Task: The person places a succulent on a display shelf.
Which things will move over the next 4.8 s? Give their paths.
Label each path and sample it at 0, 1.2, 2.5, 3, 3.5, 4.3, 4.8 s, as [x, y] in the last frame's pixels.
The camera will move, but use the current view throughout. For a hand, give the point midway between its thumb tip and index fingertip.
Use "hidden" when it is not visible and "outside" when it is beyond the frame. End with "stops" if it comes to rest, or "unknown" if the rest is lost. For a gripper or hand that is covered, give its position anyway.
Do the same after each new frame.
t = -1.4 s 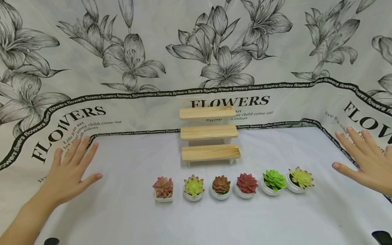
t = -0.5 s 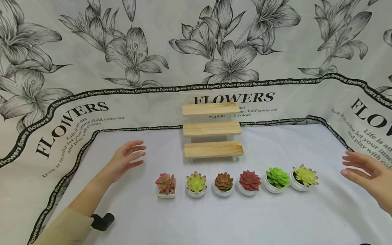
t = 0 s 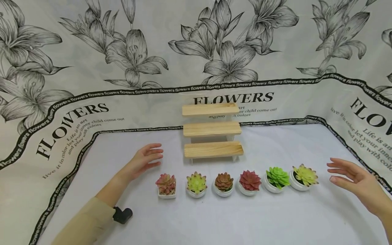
yellow-green succulent in round white pot: [303, 178] [303, 178] [303, 178] [303, 177] [307, 169] [310, 154] [308, 146]
left hand: [167, 150] [188, 148] [192, 149] stops
right hand: [333, 167] [313, 173] [306, 176] [306, 174] [310, 168] [315, 154] [313, 148]

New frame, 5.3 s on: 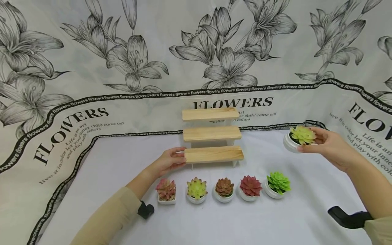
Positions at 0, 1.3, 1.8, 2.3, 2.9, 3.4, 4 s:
yellow-green succulent in round white pot: [300, 138] [278, 119] [263, 115] [242, 110] [216, 107] [203, 106] [198, 107]
right hand: [305, 139] [282, 120] [267, 116] [246, 113] [221, 109] [208, 106] [204, 105]

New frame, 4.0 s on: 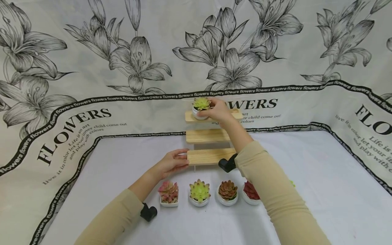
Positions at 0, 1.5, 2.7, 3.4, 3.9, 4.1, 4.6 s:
right hand: [207, 107] [222, 111] [263, 138] [284, 152] [290, 165] [290, 170] [294, 178]

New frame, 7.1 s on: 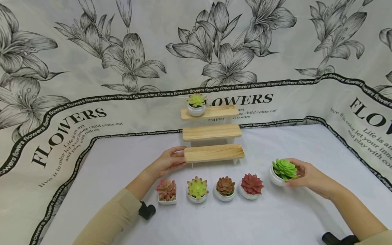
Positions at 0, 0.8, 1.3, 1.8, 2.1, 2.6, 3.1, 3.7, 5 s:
bright green succulent in round white pot: [283, 172] [276, 156] [271, 144] [266, 132] [261, 125] [254, 118] [249, 111] [241, 104] [225, 102]
right hand: [287, 172] [280, 157] [275, 146] [271, 133] [266, 126] [258, 117] [253, 111] [245, 104] [230, 102]

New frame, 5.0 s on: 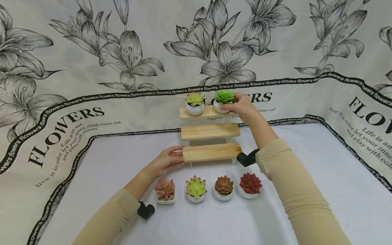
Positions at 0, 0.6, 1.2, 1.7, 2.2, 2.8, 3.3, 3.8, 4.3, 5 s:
right hand: [228, 101] [232, 101] [239, 103] [245, 107] [253, 109] [260, 121] [263, 131] [266, 146] [267, 162] [259, 182]

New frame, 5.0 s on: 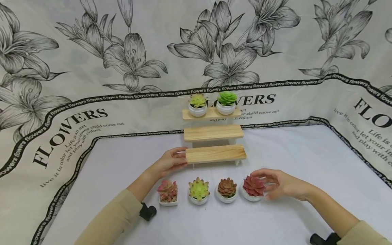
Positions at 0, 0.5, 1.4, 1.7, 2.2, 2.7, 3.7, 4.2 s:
dark red succulent in round white pot: [253, 188] [252, 188] [253, 187] [253, 186] [256, 180] [255, 175] [247, 153] [233, 140]
right hand: [263, 184] [258, 189] [257, 187] [258, 186] [260, 180] [259, 174] [250, 154] [238, 140]

